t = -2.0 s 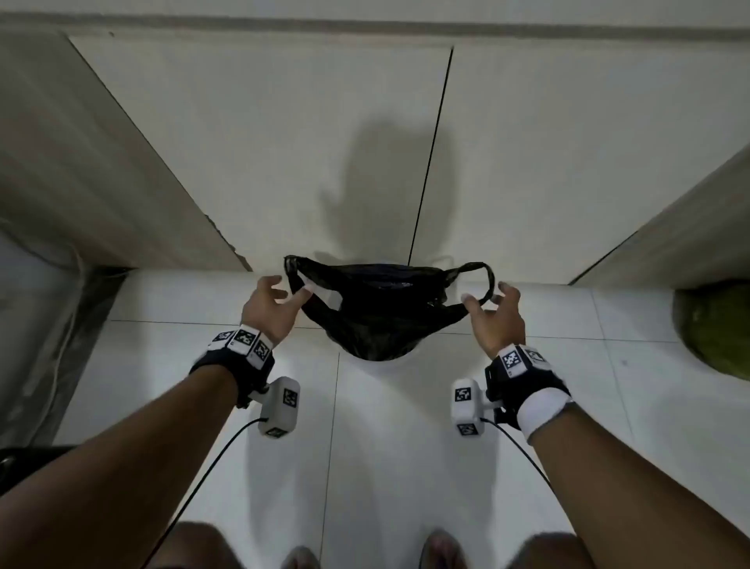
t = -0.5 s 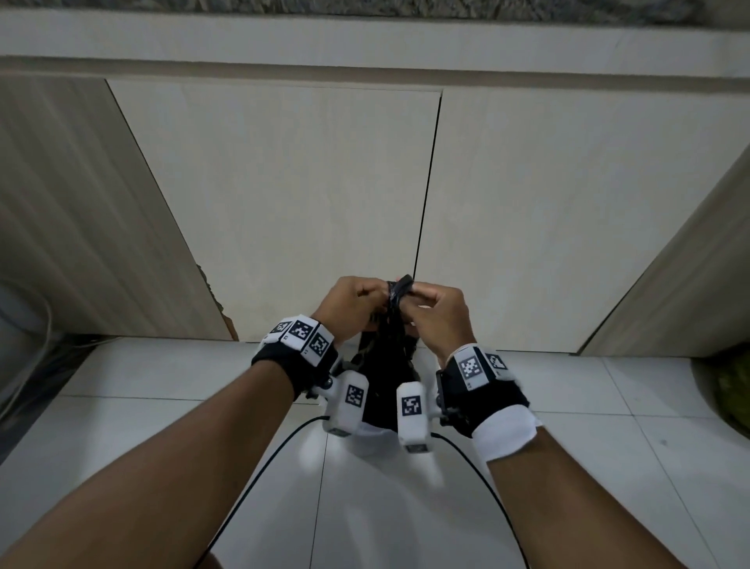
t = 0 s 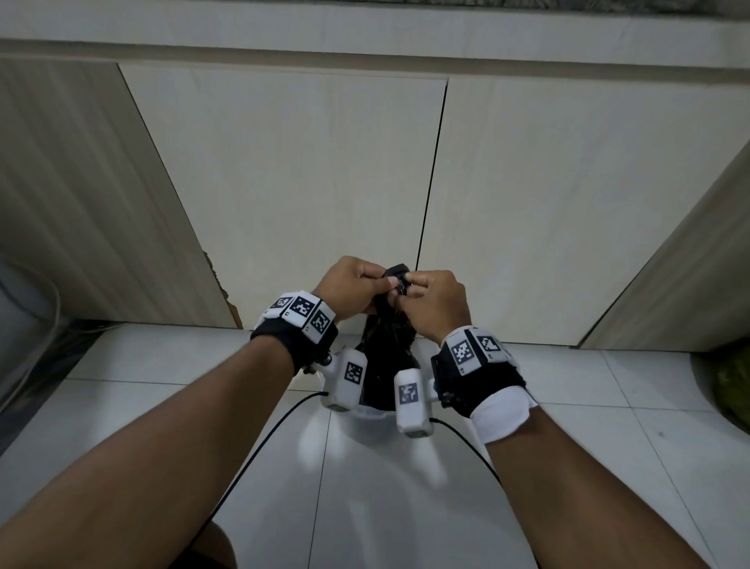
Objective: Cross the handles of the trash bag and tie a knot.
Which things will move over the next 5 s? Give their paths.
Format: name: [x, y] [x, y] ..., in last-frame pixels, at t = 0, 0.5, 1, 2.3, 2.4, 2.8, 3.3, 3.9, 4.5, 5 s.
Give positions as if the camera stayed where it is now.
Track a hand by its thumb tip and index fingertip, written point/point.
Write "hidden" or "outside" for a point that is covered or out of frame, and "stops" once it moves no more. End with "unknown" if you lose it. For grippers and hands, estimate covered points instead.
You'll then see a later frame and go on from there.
black plastic trash bag: [386, 348] [375, 353] [377, 359] [373, 364] [374, 367] [373, 363] [374, 358] stops
left hand: [393, 282]/[389, 299] [334, 280]/[342, 289] [347, 294]/[338, 307] [313, 308]/[291, 324] [319, 310]/[292, 329] [298, 307]/[301, 319] [330, 308]/[346, 277] [349, 314]/[339, 295] [339, 307]/[338, 322] [343, 315]/[336, 325]
right hand: [391, 293]/[397, 286] [432, 306]/[426, 293] [414, 299]/[409, 294] [435, 338]/[431, 331] [429, 353]/[429, 347] [432, 331]/[454, 348] [424, 337]/[428, 296] [424, 294]/[416, 312] [423, 304]/[422, 332] [430, 309]/[424, 325]

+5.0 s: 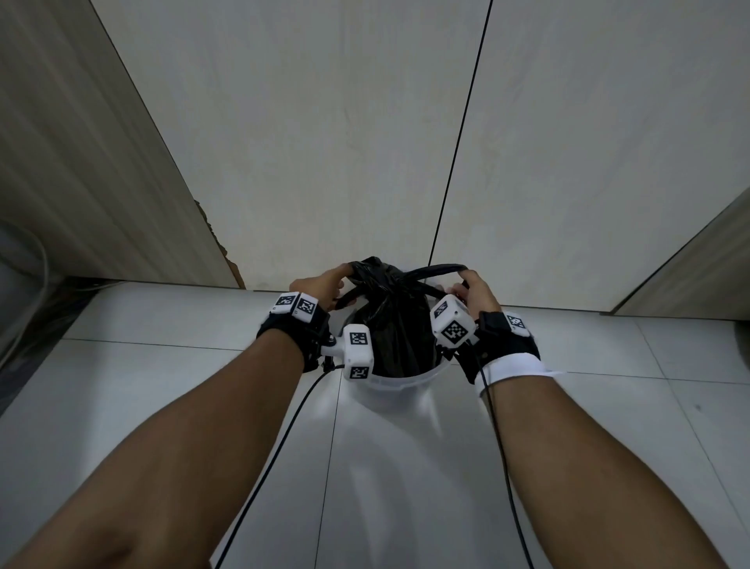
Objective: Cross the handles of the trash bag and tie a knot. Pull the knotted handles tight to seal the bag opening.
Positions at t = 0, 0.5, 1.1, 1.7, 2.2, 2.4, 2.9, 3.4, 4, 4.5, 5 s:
black plastic trash bag: [393, 321] [388, 325] [388, 328] [385, 327] [386, 332] [385, 333] [378, 335] [377, 335] [382, 327] [390, 327] [390, 328]
left hand: [356, 275]/[347, 286] [339, 272]/[344, 294] [330, 273]/[344, 253] [343, 259]/[355, 251] [354, 253]/[374, 251] [362, 254]/[382, 259] [367, 263]/[377, 280] [355, 253]/[377, 287] [354, 272]/[359, 277] [380, 269]/[385, 263] [397, 269]/[391, 276]
right hand: [457, 269]/[450, 287] [458, 269]/[468, 291] [455, 286]/[453, 253] [447, 257]/[423, 259] [394, 290]/[398, 264] [387, 297]/[395, 265] [370, 300]/[369, 266] [374, 294]/[373, 282] [383, 269]/[391, 284] [387, 269]/[386, 269] [397, 260]/[389, 269]

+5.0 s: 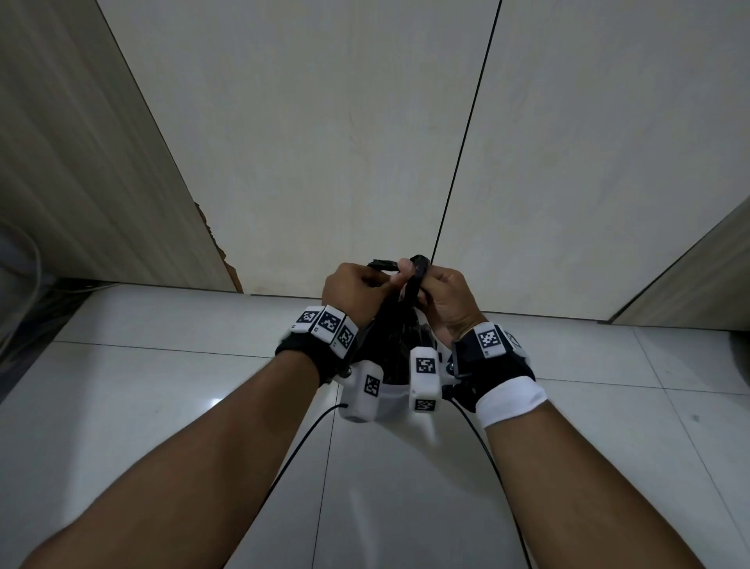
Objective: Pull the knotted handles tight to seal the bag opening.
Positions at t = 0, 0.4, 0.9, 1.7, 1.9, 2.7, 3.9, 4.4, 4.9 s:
black plastic trash bag: [393, 334] [386, 334] [388, 345] [390, 347] [391, 346] [397, 341] [398, 336] [410, 348] [407, 340]
left hand: [400, 275]/[394, 282] [367, 286]/[373, 289] [387, 305]/[393, 309] [406, 307]/[409, 307] [408, 303]/[413, 297] [382, 288]/[404, 274] [394, 278]/[386, 279] [408, 289]/[428, 279] [402, 290]/[413, 288]
right hand: [401, 266]/[393, 274] [421, 253]/[399, 263] [405, 256]/[388, 269] [410, 264]/[394, 261] [414, 267]/[394, 257] [417, 256]/[399, 254] [433, 251]/[407, 256] [441, 250]/[409, 254] [430, 254]/[410, 257]

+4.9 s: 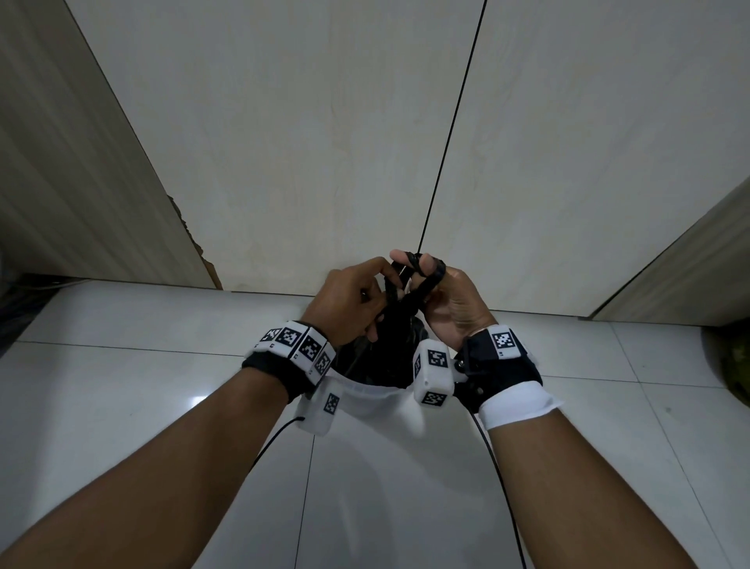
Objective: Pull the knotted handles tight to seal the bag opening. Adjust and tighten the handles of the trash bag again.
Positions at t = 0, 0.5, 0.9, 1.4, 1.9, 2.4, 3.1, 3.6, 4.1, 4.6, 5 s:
black plastic trash bag: [390, 341] [388, 345] [389, 344] [389, 345] [384, 339] [382, 330] [384, 324] [380, 333] [383, 331] [388, 324] [389, 327]
left hand: [385, 291]/[397, 288] [398, 291]/[410, 288] [394, 289]/[397, 287] [392, 297]/[390, 288] [387, 305]/[370, 288] [350, 253]/[345, 279] [339, 236]/[330, 258] [302, 273]/[286, 285] [329, 241]/[348, 246] [363, 235]/[382, 224] [398, 276]/[403, 261]
right hand: [414, 254]/[394, 256] [402, 271]/[388, 264] [408, 260]/[394, 261] [409, 267]/[385, 268] [411, 267]/[412, 277] [424, 253]/[435, 267] [438, 240]/[436, 252] [443, 283]/[455, 294] [434, 239]/[426, 246] [426, 232]/[422, 241] [422, 241]/[409, 250]

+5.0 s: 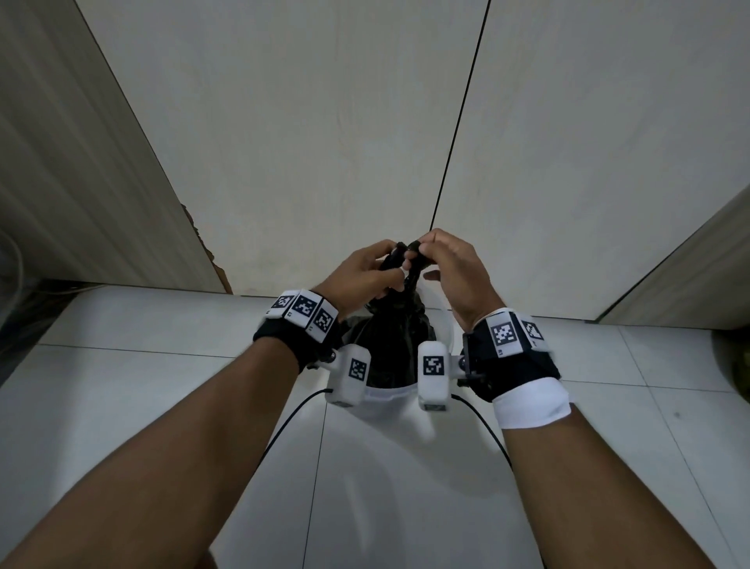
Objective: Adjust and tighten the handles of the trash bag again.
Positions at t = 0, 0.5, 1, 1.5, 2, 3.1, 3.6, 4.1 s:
black plastic trash bag: [394, 331] [394, 335] [393, 337] [391, 334] [386, 337] [384, 342] [383, 336] [379, 334]
left hand: [402, 281]/[407, 267] [402, 265]/[413, 277] [404, 268]/[410, 290] [395, 257]/[402, 274] [395, 271]/[398, 269] [394, 302]/[400, 285] [351, 316]/[351, 308] [344, 293]/[335, 299]
right hand: [425, 248]/[413, 257] [413, 268]/[415, 256] [414, 274]/[416, 273] [412, 285]/[423, 271] [400, 295]/[399, 294] [398, 274]/[396, 276] [430, 289]/[430, 295] [423, 289]/[427, 287]

